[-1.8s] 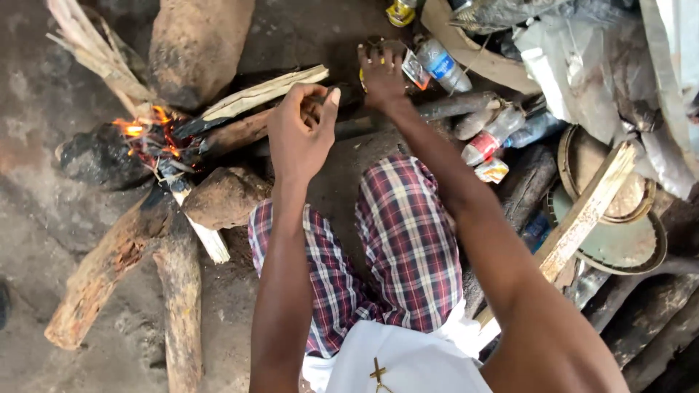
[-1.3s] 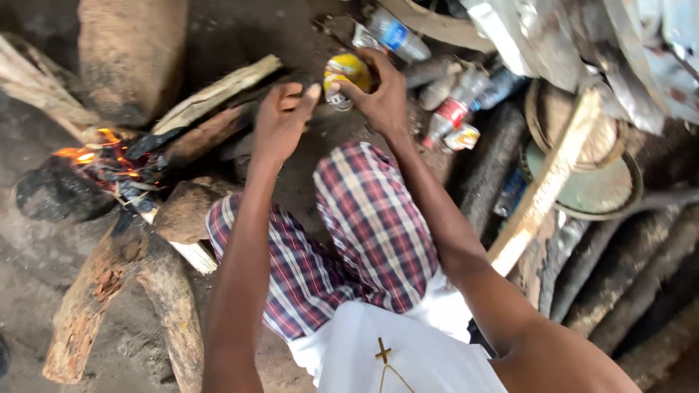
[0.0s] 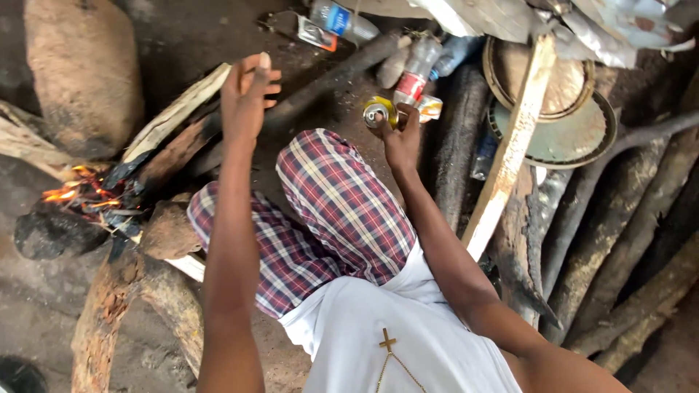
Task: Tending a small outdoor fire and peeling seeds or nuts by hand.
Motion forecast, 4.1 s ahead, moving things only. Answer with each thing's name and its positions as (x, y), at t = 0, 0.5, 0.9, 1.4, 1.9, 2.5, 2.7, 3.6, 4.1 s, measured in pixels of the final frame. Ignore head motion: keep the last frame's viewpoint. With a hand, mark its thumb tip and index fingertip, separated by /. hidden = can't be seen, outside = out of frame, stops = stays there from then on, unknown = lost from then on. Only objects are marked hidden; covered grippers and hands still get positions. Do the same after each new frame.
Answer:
yellow drink can: (379, 112) (442, 75) (433, 78) stops
left hand: (264, 66)/(262, 57) (281, 70)/(276, 64) (273, 71)/(268, 63) (237, 84)/(227, 75) (142, 151)/(142, 127) unknown
right hand: (379, 115)/(398, 104) (440, 76)/(466, 68) (403, 73)/(421, 63) (227, 96)/(227, 76) (122, 26)/(125, 55) unknown

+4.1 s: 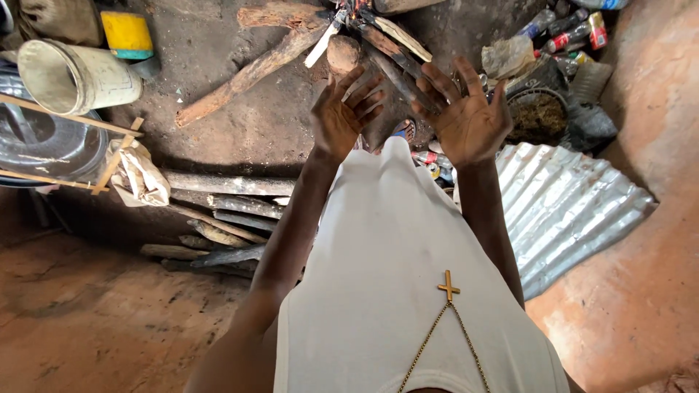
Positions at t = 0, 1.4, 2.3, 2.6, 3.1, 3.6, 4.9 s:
left hand: (329, 79)/(360, 68) (458, 122)/(478, 78) (498, 88)/(514, 107) outside/(579, 30) outside outside unknown
right hand: (508, 81)/(458, 54) (441, 124)/(472, 78) (535, 98)/(529, 78) (596, 15)/(574, 16) outside outside unknown

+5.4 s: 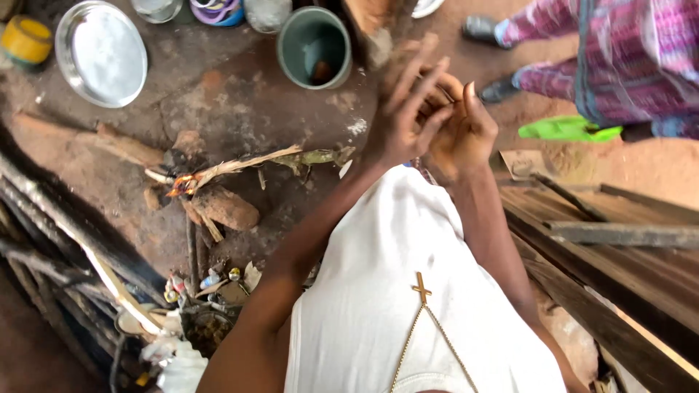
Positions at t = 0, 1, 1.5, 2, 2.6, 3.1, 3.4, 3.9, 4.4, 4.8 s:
left hand: (445, 109)/(437, 62) (485, 86)/(501, 77) outside outside outside unknown
right hand: (475, 91)/(434, 75) (541, 101)/(531, 81) outside outside outside outside unknown

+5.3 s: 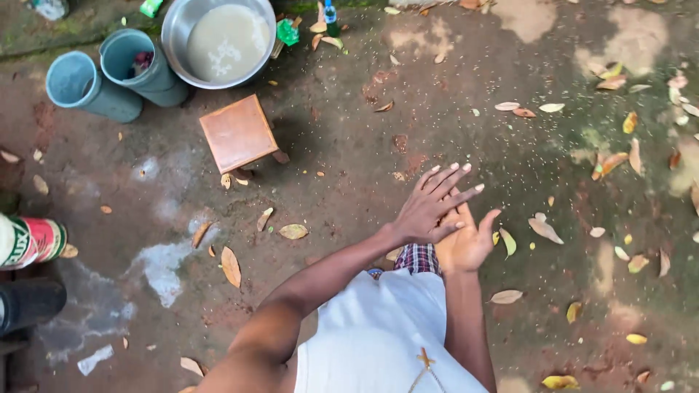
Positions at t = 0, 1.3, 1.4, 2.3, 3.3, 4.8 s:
left hand: (464, 227)/(477, 189) outside outside outside outside outside
right hand: (500, 213)/(446, 187) outside outside outside unknown

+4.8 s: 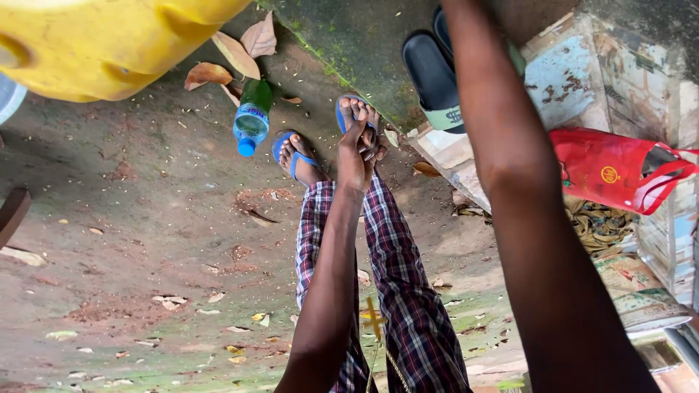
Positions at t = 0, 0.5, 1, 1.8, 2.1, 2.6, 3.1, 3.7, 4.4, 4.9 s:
left hand: (360, 115)/(360, 143) (374, 121)/(370, 148) (374, 129)/(375, 151) (280, 320)/(307, 321) outside outside outside outside outside outside

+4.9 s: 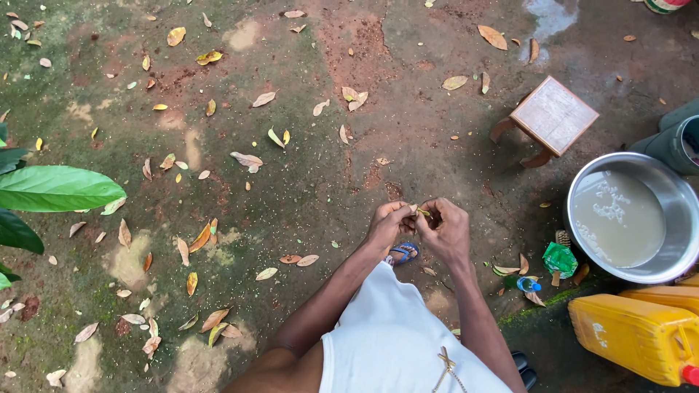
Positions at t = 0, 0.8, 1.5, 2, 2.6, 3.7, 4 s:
small green nut: (422, 212) (410, 197) (446, 217) (451, 218) (443, 204) (437, 207) hidden
left hand: (411, 207)/(414, 214) (409, 188)/(415, 192) (441, 211)/(443, 214) (450, 214)/(449, 217) (439, 196)/(442, 199) (395, 180)/(371, 154) (473, 209)/(475, 193)
right hand: (420, 215)/(425, 212) (467, 212)/(466, 203) (452, 216)/(452, 211) (457, 218)/(459, 215) (445, 204)/(455, 205) (447, 224)/(444, 213) (490, 216)/(483, 217)

